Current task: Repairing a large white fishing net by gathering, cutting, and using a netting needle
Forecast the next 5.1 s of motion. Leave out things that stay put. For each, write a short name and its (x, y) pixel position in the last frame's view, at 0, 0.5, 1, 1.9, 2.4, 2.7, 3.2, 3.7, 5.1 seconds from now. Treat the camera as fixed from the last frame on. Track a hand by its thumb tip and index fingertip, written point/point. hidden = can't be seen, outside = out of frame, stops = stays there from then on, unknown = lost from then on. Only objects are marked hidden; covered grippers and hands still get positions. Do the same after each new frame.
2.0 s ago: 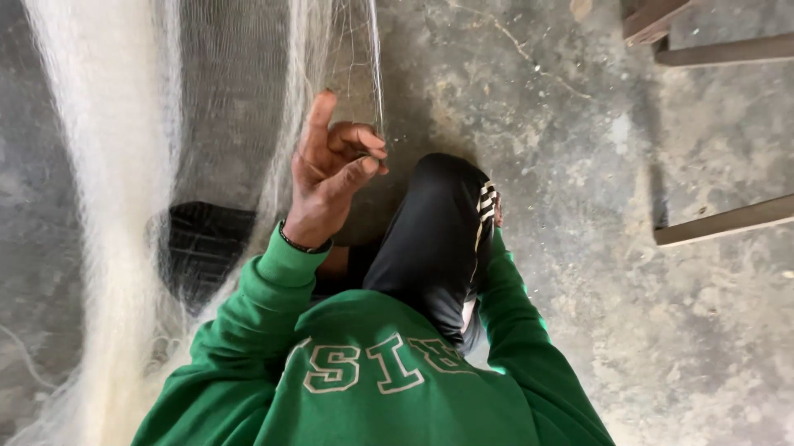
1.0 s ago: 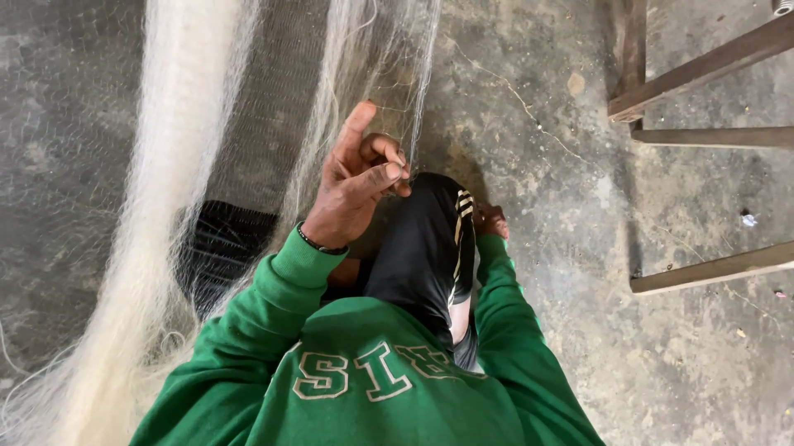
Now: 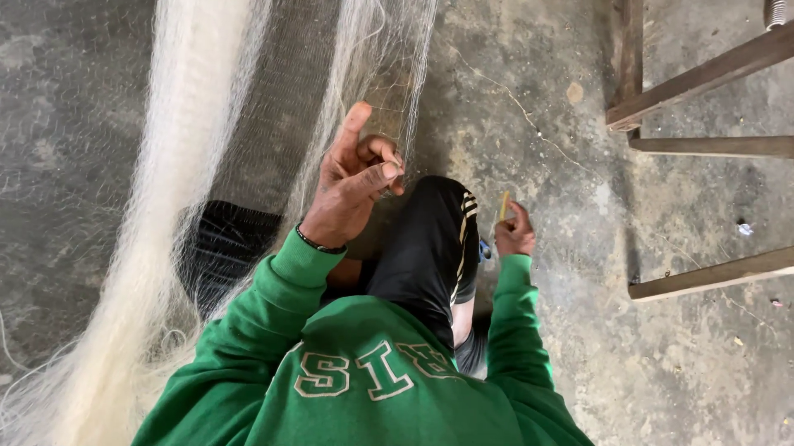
white fishing net: (217, 173) (215, 180) (206, 182) (209, 178) (217, 175) (198, 189) (198, 187) (197, 185) (199, 171)
yellow netting needle: (504, 208) (475, 202) (425, 163) (440, 148) (412, 158) (388, 164) (397, 164) (438, 188) (434, 192)
left hand: (393, 170)/(368, 104) (386, 174)/(359, 108) (387, 177)/(361, 110) (391, 180)/(379, 151) (399, 179)/(393, 168) (407, 185)/(397, 176) (400, 178)/(402, 169) (371, 183)/(392, 171) (391, 191)/(407, 188)
right hand: (501, 224)/(503, 208) (471, 209)/(472, 194) (435, 149)/(426, 149) (459, 132)/(452, 130) (413, 168)/(409, 138) (398, 173)/(388, 145) (394, 174)/(388, 142) (450, 200)/(441, 219) (444, 206)/(434, 223)

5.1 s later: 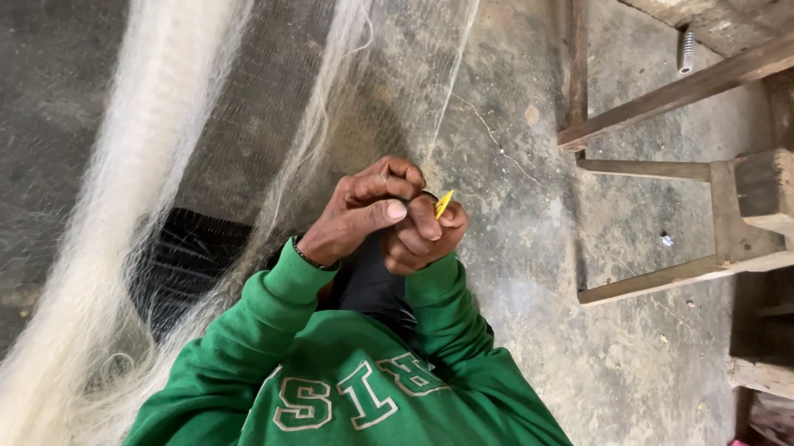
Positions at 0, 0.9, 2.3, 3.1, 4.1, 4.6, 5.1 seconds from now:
white fishing net: (192, 180) (180, 188) (200, 182) (203, 167) (190, 186) (195, 186) (182, 192)
yellow netting needle: (440, 208) (459, 201) (446, 202) (410, 189) (424, 196) (424, 194) (453, 198)
left hand: (399, 207)/(412, 204) (381, 175)/(366, 173) (384, 174)/(396, 187) (358, 154)/(363, 173) (374, 186)/(346, 162) stops
right hand: (449, 223)/(440, 240) (467, 213)/(453, 230) (450, 222)/(435, 233) (391, 181)/(390, 179) (389, 179)/(386, 183) (391, 178)/(388, 184) (416, 184)/(416, 193)

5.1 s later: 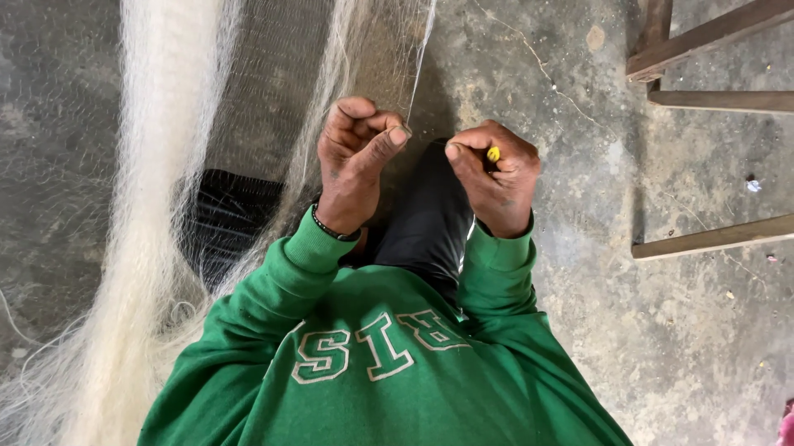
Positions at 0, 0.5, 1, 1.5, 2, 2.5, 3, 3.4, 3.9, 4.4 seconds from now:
yellow netting needle: (494, 155) (504, 157) (497, 160) (491, 163) (468, 164) (463, 171) (463, 175) (457, 170) (457, 151) (416, 130)
left hand: (403, 136)/(372, 113) (404, 134)/(370, 121) (402, 137)/(375, 124) (398, 138)/(376, 127) (400, 136)/(375, 134) (398, 136)/(370, 136) (402, 141)/(375, 135) (405, 144)/(372, 135) (400, 138)/(370, 132) (398, 142)/(364, 141)
right hand: (450, 141)/(450, 150) (462, 143)/(463, 155) (452, 149)/(455, 156) (446, 153)/(447, 156) (416, 159)/(427, 131) (420, 148)/(418, 149) (421, 145)/(419, 144) (419, 143)/(415, 141) (439, 159)/(428, 112) (418, 125)/(415, 127)

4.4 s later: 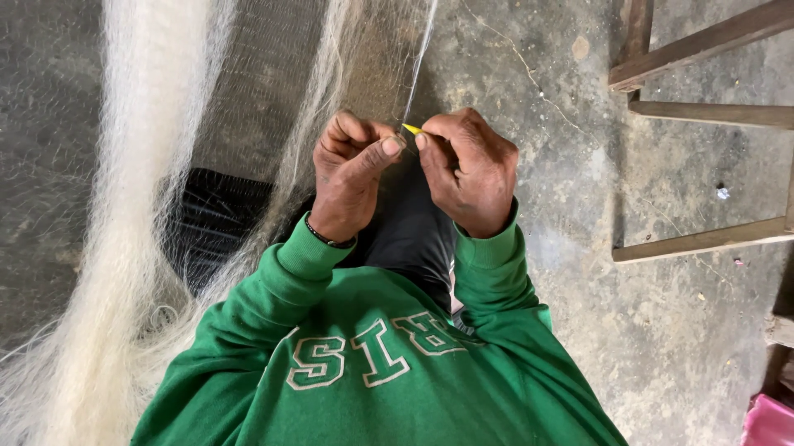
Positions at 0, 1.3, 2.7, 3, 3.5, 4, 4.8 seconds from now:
white fishing net: (192, 161) (204, 164) (215, 159) (222, 157) (215, 161) (219, 164) (209, 161)
yellow netting needle: (421, 133) (424, 142) (416, 167) (403, 158) (470, 204) (402, 151) (322, 340)
left hand: (399, 144)/(364, 142) (387, 144)/(357, 139) (388, 166)/(358, 157) (394, 168)/(363, 158) (384, 148)/(358, 144) (375, 143)/(347, 139) (369, 156)/(351, 150)
right hand: (423, 128)/(419, 130) (428, 140)/(430, 133) (426, 166)/(419, 158) (411, 163)/(410, 150) (455, 192)/(439, 174) (417, 141)/(410, 144) (335, 325)/(309, 334)

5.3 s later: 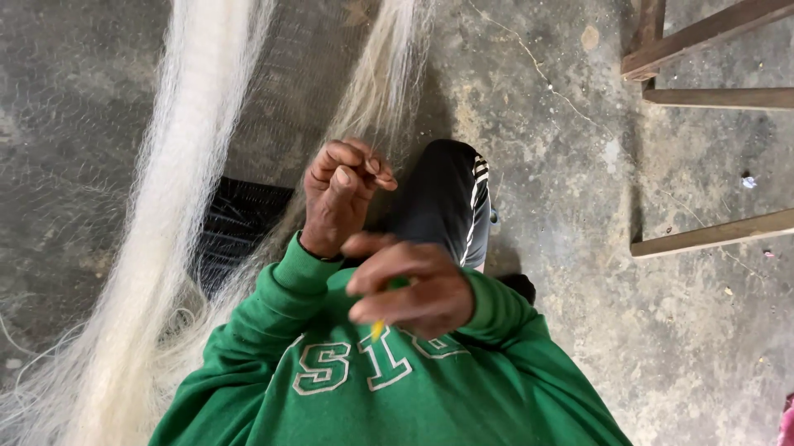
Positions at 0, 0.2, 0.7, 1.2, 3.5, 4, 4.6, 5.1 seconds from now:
yellow netting needle: (380, 323) (407, 195) (401, 176) (413, 179) (369, 223) (411, 183) (397, 163) (386, 180)
left hand: (348, 175)/(357, 168) (357, 169)/(361, 176) (378, 174)/(371, 174) (407, 161)/(403, 154) (423, 167)/(430, 177) (362, 147)/(395, 174) (357, 156)/(394, 181) (376, 162)/(396, 188)
right hand: (377, 318)/(357, 316) (407, 204)/(402, 192) (409, 174)/(404, 171) (414, 181)/(410, 166) (328, 252)/(315, 227) (409, 189)/(410, 178) (404, 164)/(397, 157) (391, 175)/(381, 160)

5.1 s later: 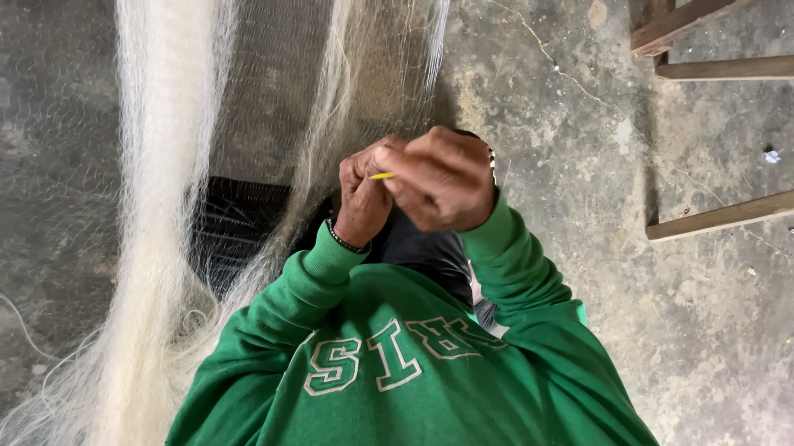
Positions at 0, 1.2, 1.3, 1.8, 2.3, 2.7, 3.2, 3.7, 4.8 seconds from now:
white fishing net: (205, 161) (219, 152) (220, 152) (220, 148) (214, 149) (214, 155) (216, 163) (216, 157) (220, 157)
yellow netting needle: (386, 176) (264, 364) (263, 364) (273, 385) (459, 375) (408, 357) (411, 144) (409, 153) (464, 247)
left hand: (378, 157)/(400, 183) (366, 149)/(401, 151) (368, 149)/(398, 152) (387, 166)/(401, 162) (350, 130)/(387, 154) (366, 126)/(388, 162) (382, 127)/(404, 170) (416, 145)/(408, 180) (396, 129)/(412, 139)
right hand: (391, 171)/(380, 156) (271, 361)/(262, 359) (271, 361)/(261, 358) (288, 382)/(266, 383) (462, 370)/(428, 370) (427, 337)/(400, 332) (422, 143)/(424, 144) (417, 153)/(405, 133) (461, 240)/(441, 238)

